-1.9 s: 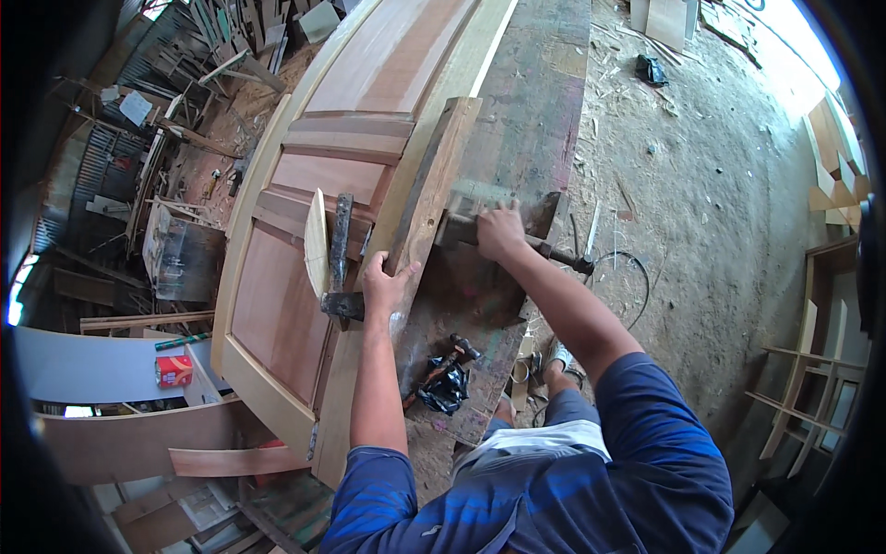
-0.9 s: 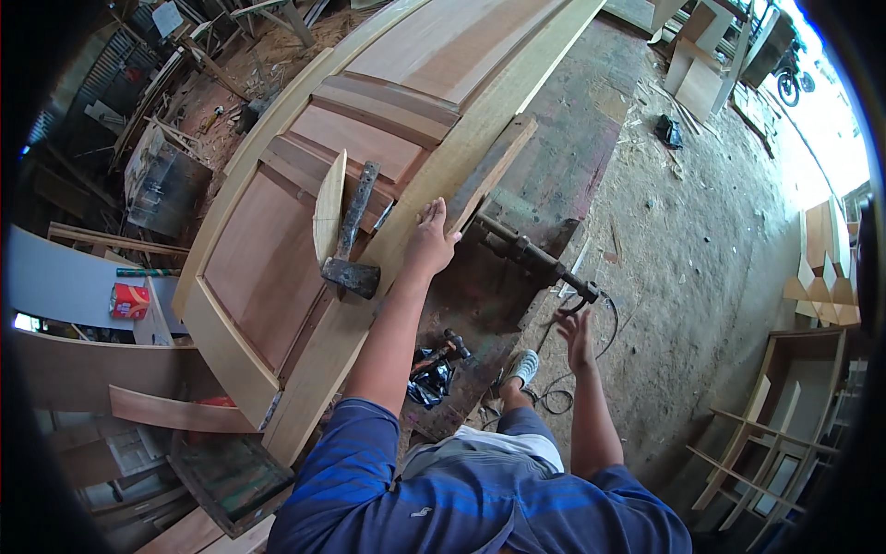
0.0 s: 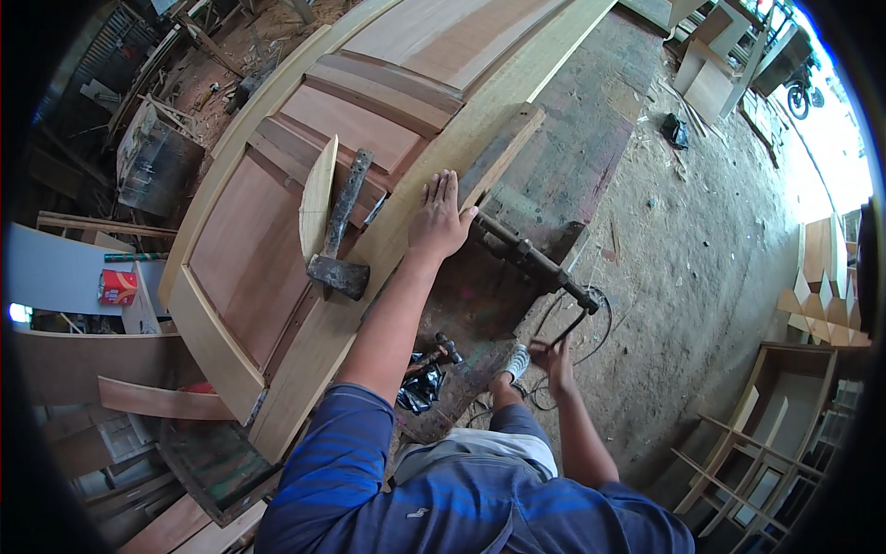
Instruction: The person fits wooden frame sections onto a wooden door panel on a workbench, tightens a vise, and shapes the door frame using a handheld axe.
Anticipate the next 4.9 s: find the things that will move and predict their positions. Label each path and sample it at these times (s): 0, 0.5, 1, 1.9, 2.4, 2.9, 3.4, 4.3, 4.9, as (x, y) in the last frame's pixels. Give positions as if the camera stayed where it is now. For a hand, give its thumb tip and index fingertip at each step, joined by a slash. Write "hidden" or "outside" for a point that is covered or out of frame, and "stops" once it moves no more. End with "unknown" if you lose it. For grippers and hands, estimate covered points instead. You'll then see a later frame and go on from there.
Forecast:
metal vise crank handle: (568, 328) (624, 266) (568, 349) (567, 328) (573, 348) (606, 285) (598, 271) (563, 326) (573, 354)
right hand: (565, 334)/(538, 335) (655, 228)/(661, 218) (550, 381)/(522, 388) (555, 317)/(543, 330) (525, 396)/(539, 393) (633, 282)/(623, 291) (620, 204)/(616, 211) (568, 322)/(542, 342) (602, 383)/(560, 356)

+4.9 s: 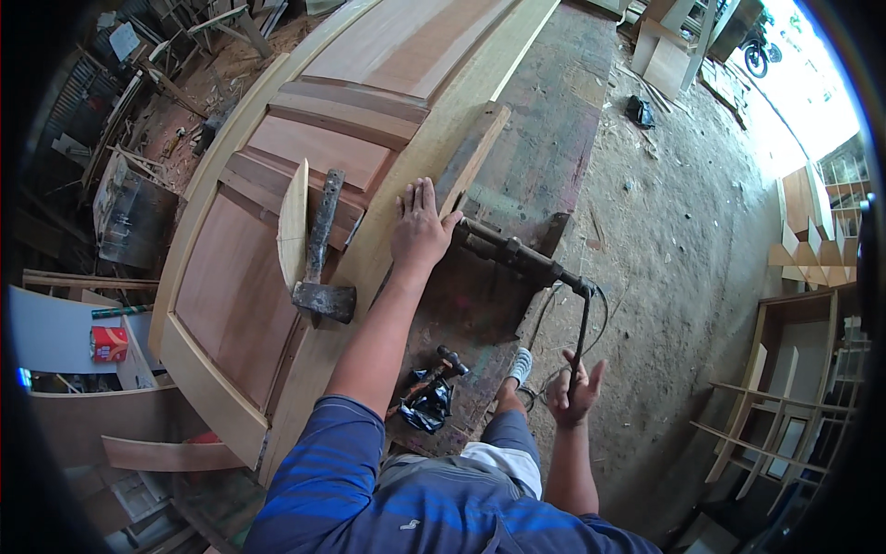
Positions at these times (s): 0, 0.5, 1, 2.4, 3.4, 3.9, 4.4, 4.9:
metal vise crank handle: (580, 343) (616, 322) (559, 235) (617, 271) (577, 318) (588, 319) (577, 345) (570, 346)
left hand: (459, 211)/(424, 178) (459, 215)/(426, 182) (457, 217)/(430, 186) (459, 212)/(426, 184) (465, 209)/(437, 181) (472, 209)/(445, 182) (462, 211)/(432, 182) (457, 213)/(431, 180)
right hand: (615, 368)/(567, 349) (704, 367)/(683, 316) (605, 134)/(596, 147) (603, 237)/(601, 248) (576, 335)/(562, 359) (592, 341)/(580, 366) (632, 380)/(601, 336) (631, 389)/(608, 354)

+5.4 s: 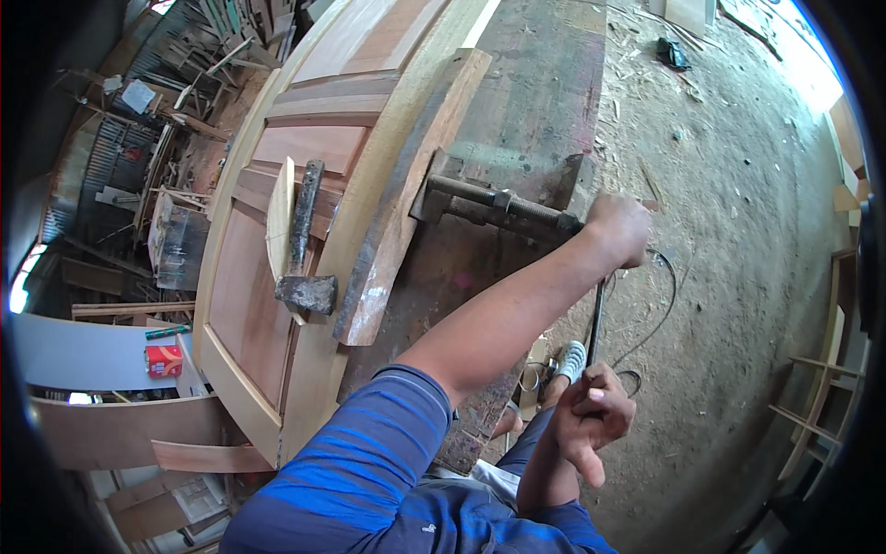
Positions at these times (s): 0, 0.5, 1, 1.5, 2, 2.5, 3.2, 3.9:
metal vise crank handle: (595, 321) (651, 279) (665, 260) (682, 168) (667, 170) (654, 181) (646, 186) (705, 272)
left hand: (630, 245)/(624, 235) (636, 259)/(637, 268) (666, 238)/(645, 232) (656, 179)/(645, 230) (657, 181)/(645, 233) (648, 181)/(641, 220) (638, 200)/(635, 203) (691, 278)/(666, 260)
right hand: (591, 490)/(599, 392) (795, 268)/(717, 239) (718, 139)/(706, 194) (679, 61)/(688, 102) (662, 83)/(667, 109) (637, 136)/(651, 148) (633, 154)/(644, 160) (729, 257)/(726, 279)

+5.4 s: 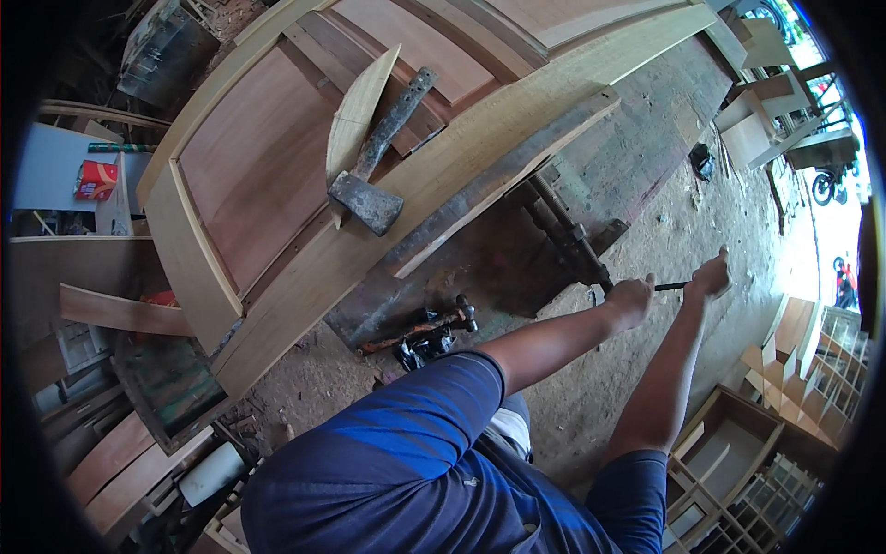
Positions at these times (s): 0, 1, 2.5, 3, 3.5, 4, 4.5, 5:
metal vise crank handle: (670, 287) (663, 274) (648, 268) stops
hand axe: (377, 155) (377, 155) (377, 155) (377, 155) (382, 159) (467, 273) (455, 285) (431, 285)
curved pale wood piece: (357, 122) (357, 122) (357, 122) (357, 124) (362, 124) (380, 104) (343, 86) (337, 89)
left hand: (651, 299)/(644, 280) (639, 293)/(634, 285) (355, 208)/(345, 178) (363, 222)/(342, 174) (342, 204)/(330, 169) (336, 164)/(330, 138) (327, 151)/(307, 128) (342, 161)/(313, 128)
right hand: (723, 249)/(708, 260) (691, 232)/(690, 243) (414, 320)/(459, 311) (407, 324)/(446, 313) (403, 146)/(389, 129) (450, 282)/(451, 295) (447, 285)/(442, 291) (445, 296)/(447, 300)

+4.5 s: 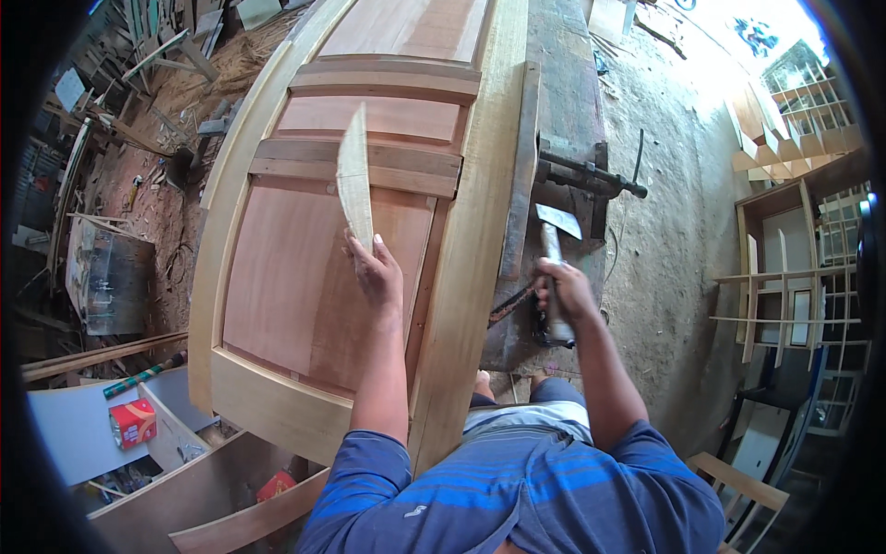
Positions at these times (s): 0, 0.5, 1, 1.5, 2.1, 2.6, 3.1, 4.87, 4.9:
hand axe: (554, 256) (539, 268) (630, 287) (667, 290) (546, 271) (613, 290) (657, 297) (526, 267) (526, 268)
curved pale wood piece: (354, 180) (352, 185) (351, 187) (351, 186) (382, 180) (380, 181) (378, 182) (370, 174) (370, 175)
left hand: (379, 239)/(346, 232) (397, 238)/(353, 228) (400, 237)/(355, 229) (400, 235)/(356, 228) (403, 238)/(367, 219) (403, 238)/(367, 219) (404, 238)/(367, 221) (410, 248)/(364, 226) (411, 250)/(364, 226)
right hand: (545, 263)/(543, 271) (552, 269)/(553, 273) (621, 267)/(613, 272) (658, 270)/(638, 273) (546, 266)/(543, 274) (599, 275)/(584, 283) (632, 275)/(621, 279) (511, 279)/(513, 286) (509, 279)/(511, 286)

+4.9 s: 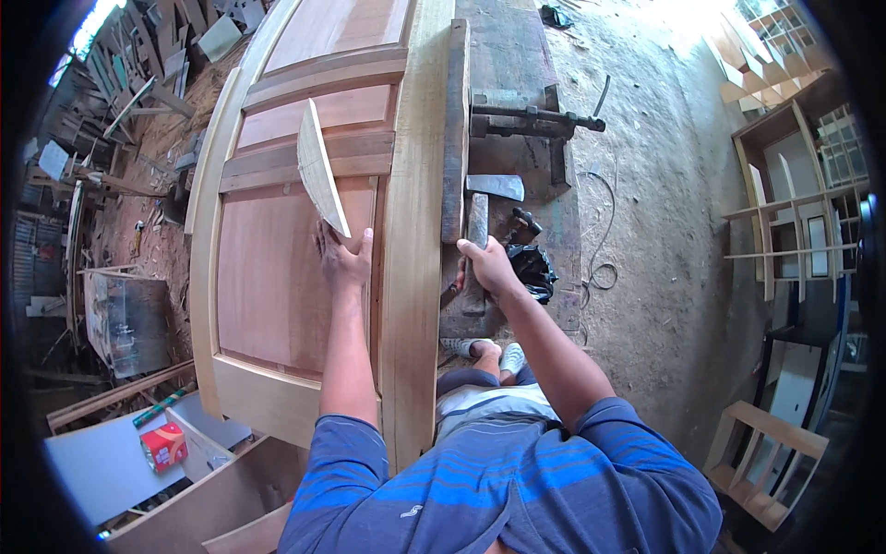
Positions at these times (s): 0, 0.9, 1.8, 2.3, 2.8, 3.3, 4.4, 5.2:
hand axe: (479, 226) (496, 227) (487, 54) (477, 82) (492, 39) (480, 100) (494, 118) (320, 95)
curved pale wood piece: (318, 169) (314, 170) (312, 172) (312, 172) (312, 172) (312, 172) (260, 147) (213, 148)
left hand: (368, 230)/(322, 217) (371, 235)/(325, 214) (473, 171)/(435, 124) (470, 165)/(431, 120) (459, 160)/(418, 130) (458, 156)/(417, 128) (287, 189)/(256, 185) (217, 170)/(200, 162)
right hand: (465, 240)/(471, 248) (477, 264)/(484, 267) (495, 88)/(509, 77) (501, 117)/(513, 109) (512, 86)/(522, 75) (504, 139)/(514, 127) (501, 155)/(518, 134) (336, 129)/(349, 115)

